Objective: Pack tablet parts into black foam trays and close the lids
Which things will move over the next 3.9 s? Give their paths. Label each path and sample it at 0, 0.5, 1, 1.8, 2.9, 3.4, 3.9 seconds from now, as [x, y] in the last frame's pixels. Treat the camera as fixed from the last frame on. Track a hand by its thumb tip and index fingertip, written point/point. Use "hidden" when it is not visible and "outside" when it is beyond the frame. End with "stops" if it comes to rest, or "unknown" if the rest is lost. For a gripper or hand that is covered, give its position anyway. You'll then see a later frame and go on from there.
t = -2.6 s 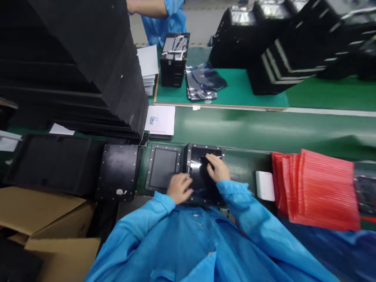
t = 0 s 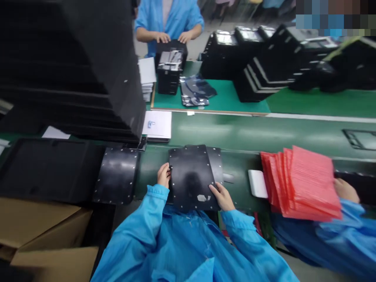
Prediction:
glossy black tablet screen: hidden hidden hidden [192, 172] [148, 173] hidden outside
black plate with white patch: [192, 177] [212, 175] [211, 170] hidden hidden hidden hidden
flat thin pry tool: [228, 178] [228, 178] [227, 176] [242, 173] hidden hidden hidden
left hand: [167, 163]/[168, 163] [208, 170]/[203, 163] [228, 193]/[220, 169] [192, 179]/[187, 167] [145, 213]/[137, 203] unknown
right hand: [208, 185]/[205, 183] [226, 178]/[227, 170] [231, 179]/[224, 173] [217, 184]/[218, 171] [225, 174]/[211, 173] unknown

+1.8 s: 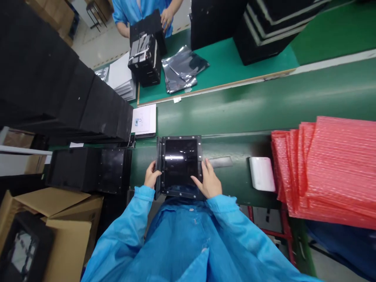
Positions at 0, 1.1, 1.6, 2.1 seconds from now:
glossy black tablet screen: [180, 163] [98, 182] outside outside
left hand: [160, 172]/[159, 161] [94, 201]/[102, 194] outside outside
right hand: [191, 175]/[197, 162] [187, 166]/[180, 165] unknown

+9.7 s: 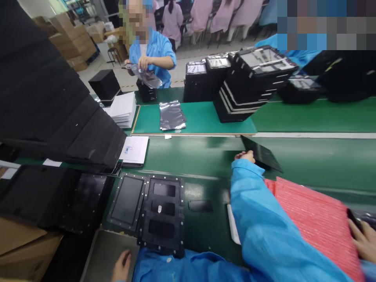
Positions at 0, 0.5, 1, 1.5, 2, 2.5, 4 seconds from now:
glossy black tablet screen: [261, 154] [185, 202] [157, 211] [159, 206] [162, 207] [163, 211] [159, 207]
left hand: [135, 245]/[133, 247] [138, 209]/[142, 208] [136, 215]/[140, 214] [144, 230]/[146, 209] [151, 206]/[147, 189] [154, 184]/[152, 175] [123, 210]/[125, 200]
right hand: [235, 137]/[227, 146] [191, 236]/[192, 234] [163, 241]/[169, 242] [167, 234]/[179, 236] [175, 218]/[183, 201] [177, 181]/[179, 177] [148, 236]/[149, 225]

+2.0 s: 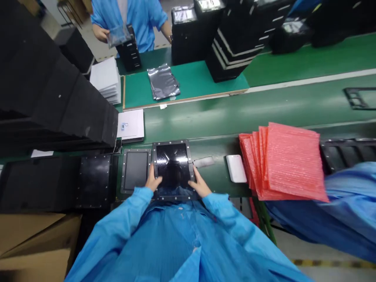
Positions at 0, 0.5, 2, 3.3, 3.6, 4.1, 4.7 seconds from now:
plain black plate with screws: [95, 181] [95, 181] [95, 181] [100, 176] [104, 177] [137, 181] [171, 169]
left hand: [162, 170]/[154, 158] [161, 150]/[156, 144] [137, 178]/[135, 171] [92, 177]/[83, 177] [93, 182]/[84, 183] [114, 177]/[116, 174] [175, 172]/[172, 163]
right hand: [186, 173]/[189, 160] [183, 143]/[183, 139] [167, 190]/[165, 183] [138, 179]/[139, 175] [117, 186]/[126, 178] [135, 184]/[143, 181] [199, 165]/[203, 154]

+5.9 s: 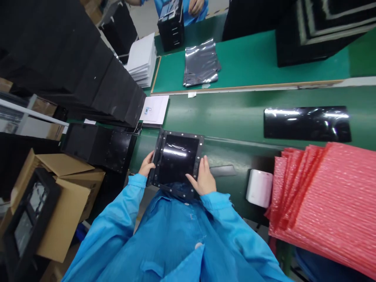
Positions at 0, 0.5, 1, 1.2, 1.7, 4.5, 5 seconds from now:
glossy black tablet screen: [178, 161] [179, 166] [130, 157] [50, 184] [12, 246] [29, 236] [42, 233]
tablet part with silver backing: [37, 195] [37, 195] [37, 195] [37, 195] [37, 195] [3, 195] [25, 189]
left hand: [155, 166]/[158, 151] [161, 163]/[160, 150] [113, 170]/[126, 165] [50, 211]/[55, 205] [23, 236]/[22, 235] [24, 245]/[32, 239] [34, 246]/[43, 240]
right hand: [187, 174]/[197, 160] [182, 165]/[183, 163] [137, 170]/[142, 162] [130, 174]/[133, 174] [52, 217]/[51, 220] outside/[0, 183] [9, 188]/[16, 183]

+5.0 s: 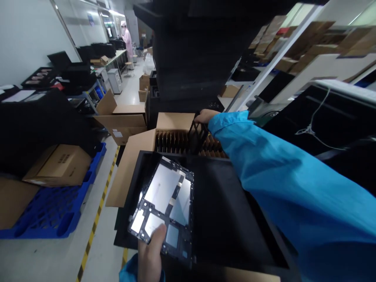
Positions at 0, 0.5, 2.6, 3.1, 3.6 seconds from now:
glossy black tablet screen: [164, 208] hidden [207, 133] [197, 140] hidden
black foam tray: [203, 211] [203, 211] [223, 228] [231, 235] [228, 239]
right hand: [196, 120]/[199, 121] [197, 117]/[197, 114] [246, 192]/[238, 172] [251, 196]/[238, 179] [251, 196]/[238, 181]

